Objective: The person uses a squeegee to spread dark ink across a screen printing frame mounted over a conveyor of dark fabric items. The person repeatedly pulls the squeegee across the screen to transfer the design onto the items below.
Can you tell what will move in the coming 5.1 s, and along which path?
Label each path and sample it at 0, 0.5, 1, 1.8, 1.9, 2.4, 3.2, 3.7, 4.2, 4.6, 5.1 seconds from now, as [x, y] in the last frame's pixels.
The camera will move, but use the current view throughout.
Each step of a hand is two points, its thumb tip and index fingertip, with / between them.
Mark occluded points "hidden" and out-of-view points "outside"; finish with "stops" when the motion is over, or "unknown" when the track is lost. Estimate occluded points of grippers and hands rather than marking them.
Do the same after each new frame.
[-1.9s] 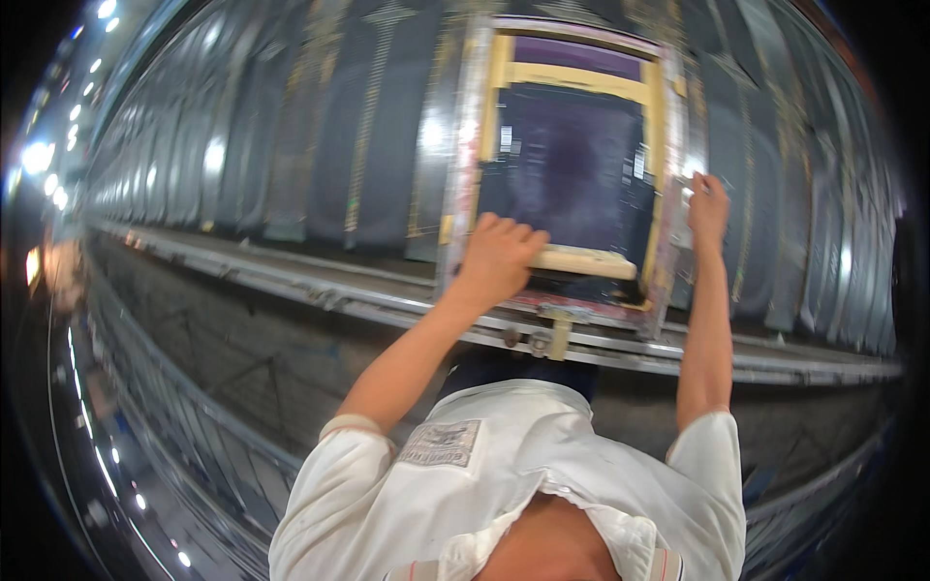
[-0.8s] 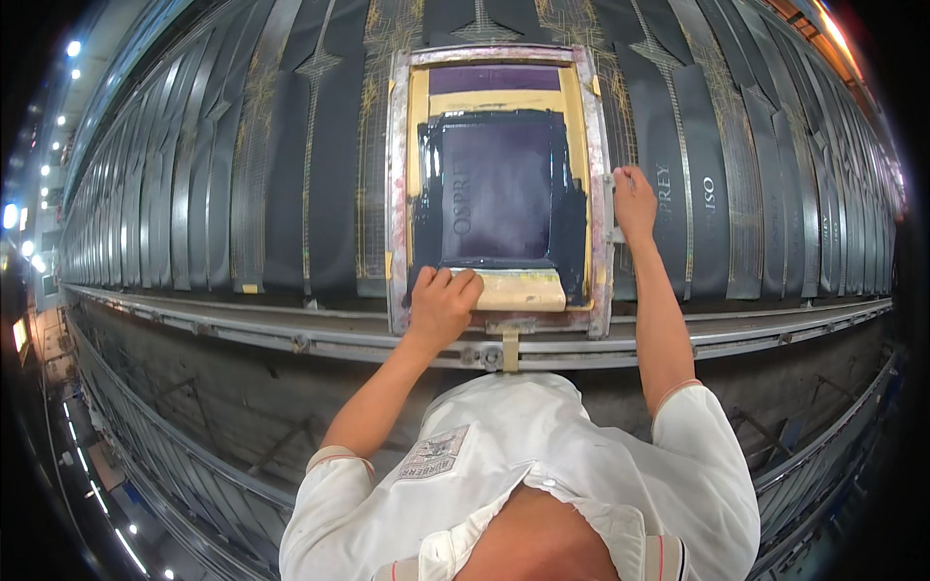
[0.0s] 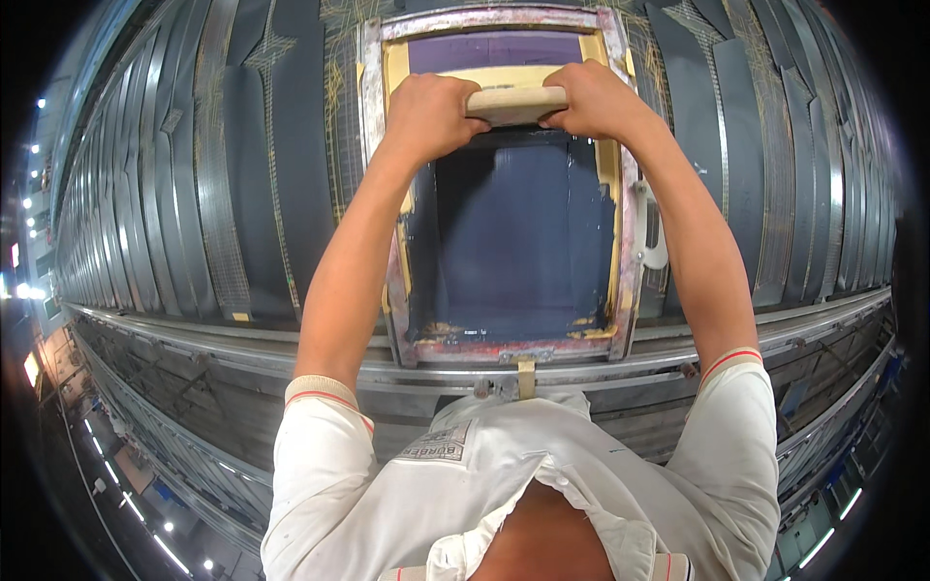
wooden squeegee: [516, 103] [527, 272] [511, 84] [523, 301] [531, 308] [514, 306] [511, 333] [539, 146] [530, 105] [542, 297] [526, 85]
screen printing frame: [509, 189] [509, 189] [509, 189] [504, 180] [513, 182] [498, 169] [494, 180] [517, 186] stops
left hand: [486, 130]/[474, 108] [490, 277]/[483, 267] [482, 109]/[470, 86] [475, 315]/[483, 304] [483, 319]/[491, 308] [467, 320]/[476, 305] [467, 343]/[486, 323] [471, 163]/[482, 141] [497, 133]/[487, 111] [505, 306]/[501, 294] [492, 110]/[482, 81]
right hand: [552, 129]/[555, 110] [561, 275]/[558, 255] [546, 107]/[545, 86] [665, 156]/[667, 159] [665, 163]/[668, 162] [655, 159]/[657, 158] [633, 157]/[636, 159] [584, 159]/[590, 125] [573, 130]/[571, 110] [580, 298]/[574, 283] [570, 111]/[571, 90]

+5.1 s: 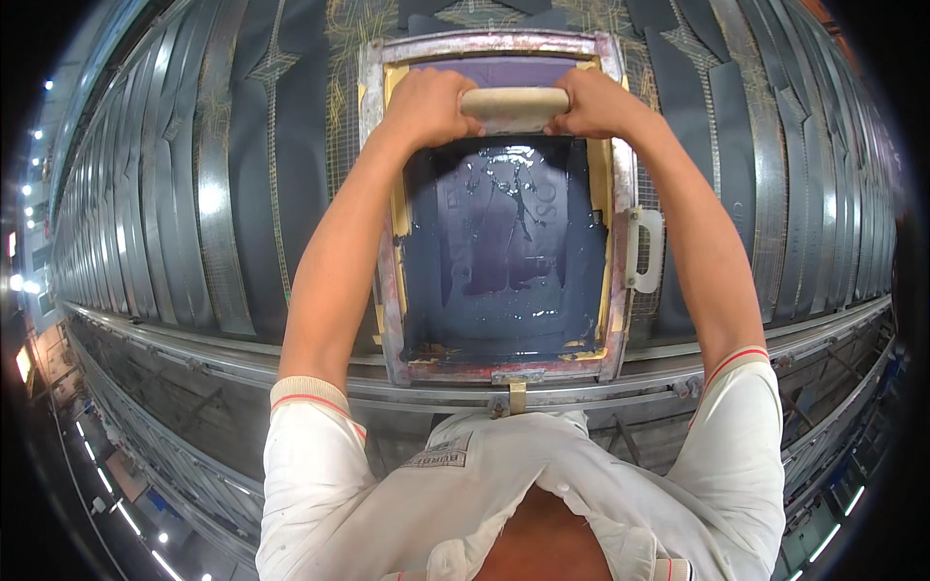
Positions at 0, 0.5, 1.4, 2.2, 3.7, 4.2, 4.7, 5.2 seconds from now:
wooden squeegee: [513, 107] [522, 297] [491, 320] [504, 323] [518, 186] [508, 120] [517, 311] [557, 326]
screen printing frame: [503, 206] [503, 206] [486, 189] [486, 195] [503, 208] [503, 208] [503, 208] [555, 190]
left hand: [480, 132]/[472, 104] [481, 302]/[481, 293] [448, 334]/[457, 317] [456, 337]/[474, 317] [481, 213]/[471, 188] [477, 147]/[468, 120] [475, 315]/[478, 305] [508, 336]/[519, 320]
right hand: [556, 133]/[558, 112] [560, 299]/[561, 285] [633, 179]/[634, 179] [623, 178]/[625, 176] [552, 208]/[556, 188] [549, 147]/[547, 125] [579, 269]/[593, 241] [704, 185]/[705, 190]

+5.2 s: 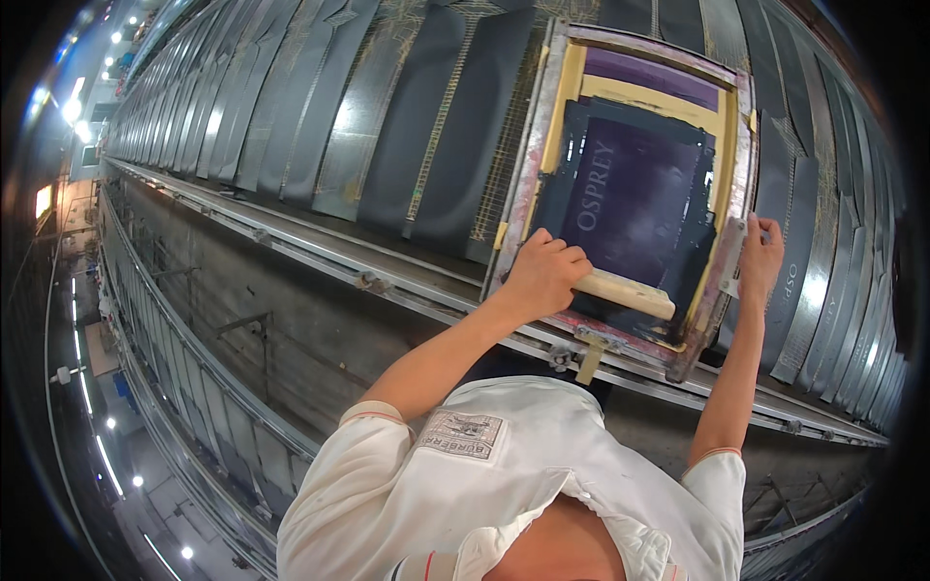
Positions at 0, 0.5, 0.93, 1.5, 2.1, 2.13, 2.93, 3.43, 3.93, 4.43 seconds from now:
wooden squeegee: [613, 289] [569, 297] [581, 266] [622, 111] [590, 258] [591, 252] [614, 167] [582, 271] [557, 258] [554, 298]
screen printing frame: [632, 192] [580, 181] [586, 182] [595, 182] [595, 182] [595, 182] [595, 182] [587, 184] [569, 170] [577, 178]
left hand: [567, 287]/[584, 273] [520, 297]/[540, 282] [529, 263]/[556, 247] [593, 114]/[591, 97] [562, 253]/[563, 241] [561, 253]/[562, 239] [583, 172]/[579, 157] [539, 269]/[552, 258] [507, 256]/[522, 245] [511, 294]/[532, 282]
right hand: [750, 221]/[749, 228] [693, 195]/[693, 203] [694, 209]/[699, 213] [647, 133]/[652, 120] [614, 272]/[621, 262] [614, 272]/[622, 262] [636, 193]/[642, 179] [714, 208]/[715, 210] [692, 192]/[691, 200] [690, 194]/[690, 201]

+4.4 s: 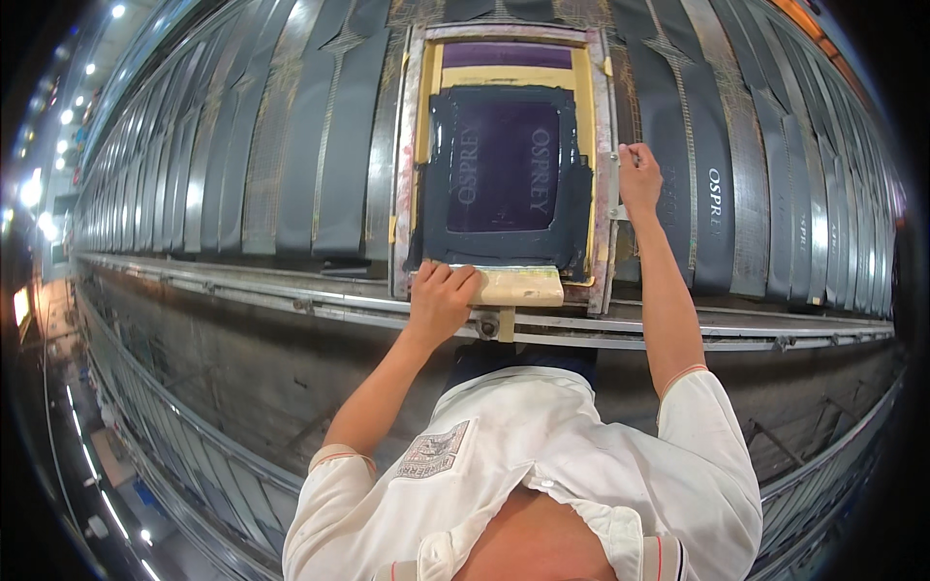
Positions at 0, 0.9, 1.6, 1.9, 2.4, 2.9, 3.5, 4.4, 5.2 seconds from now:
wooden squeegee: [504, 286] [529, 99] [529, 153] [527, 87] [531, 209] [531, 265] [492, 252] [524, 144] [528, 237]
screen printing frame: [504, 164] [516, 168] [516, 168] [516, 168] [516, 168] [522, 172] [493, 162] [515, 160] [515, 160]
left hand: [460, 293]/[476, 276] [499, 114]/[494, 94] [496, 169]/[491, 151] [500, 102]/[494, 83] [496, 223]/[494, 204] [481, 274]/[492, 261] [447, 260]/[459, 245] [476, 146]/[494, 132] [489, 243]/[488, 231]
right hand: [622, 147]/[625, 154] [551, 119]/[558, 106] [554, 173]/[562, 155] [554, 105]/[557, 88] [557, 229]/[565, 209] [642, 160]/[650, 168] [614, 152]/[615, 163] [602, 128]/[608, 125] [561, 248]/[557, 233]

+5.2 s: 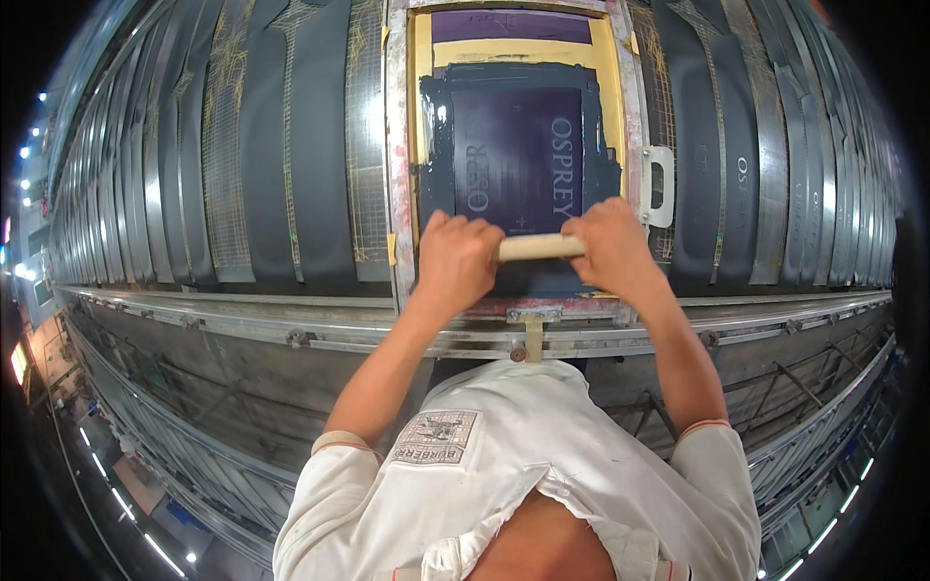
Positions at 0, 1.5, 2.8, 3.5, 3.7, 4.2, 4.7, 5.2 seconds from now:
wooden squeegee: [538, 247] [528, 274] [504, 281] [481, 51] [482, 95] [520, 214] [517, 73] [525, 261]
left hand: [495, 256]/[494, 246] [473, 282]/[486, 270] [458, 293]/[481, 273] [463, 68]/[456, 50] [465, 115]/[460, 93] [485, 225]/[481, 211] [492, 89]/[481, 68] [486, 266]/[492, 252]
right hand: [573, 256]/[569, 240] [656, 140]/[662, 142] [624, 137]/[625, 142] [522, 69]/[526, 54] [529, 114]/[532, 99] [553, 223]/[561, 210] [550, 95]/[551, 75] [550, 277]/[557, 249]

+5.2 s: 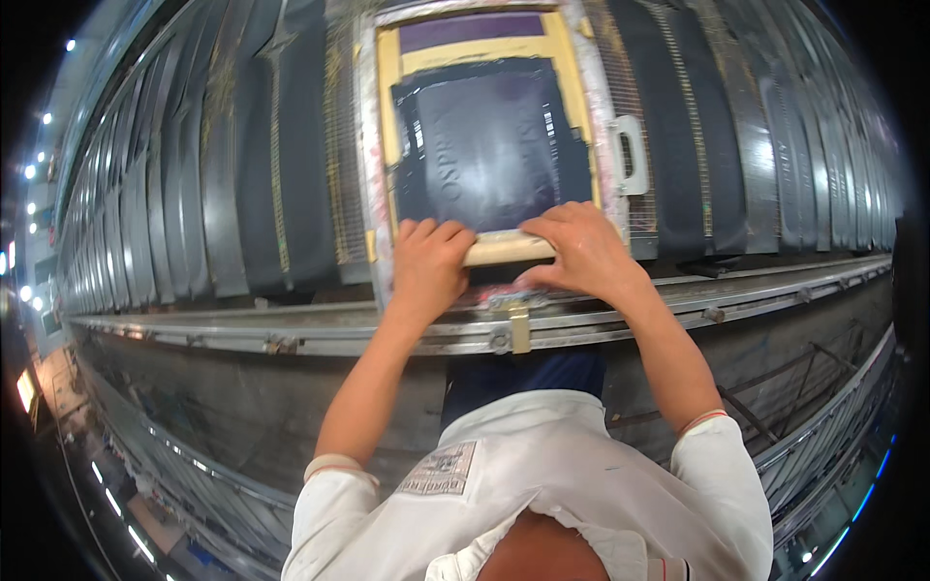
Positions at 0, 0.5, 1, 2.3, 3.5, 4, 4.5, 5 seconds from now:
wooden squeegee: [501, 248] [441, 270] [438, 279] [487, 118] [476, 279] [477, 233] [518, 213] [471, 222]
screen printing frame: [487, 150] [468, 126] [477, 108] [488, 152] [464, 158] [472, 148] [455, 145] [472, 147]
left hand: [464, 259]/[467, 243] [414, 270]/[423, 247] [415, 276]/[421, 244] [437, 134]/[456, 112] [441, 302]/[448, 273] [442, 221]/[474, 212] [508, 190]/[529, 195] [454, 249]/[447, 231]
right hand: [528, 261]/[532, 232] [568, 139]/[578, 120] [581, 136]/[595, 108] [622, 126]/[621, 126] [602, 119]/[601, 113] [598, 116]/[598, 114] [575, 108]/[578, 108] [586, 116]/[589, 117]

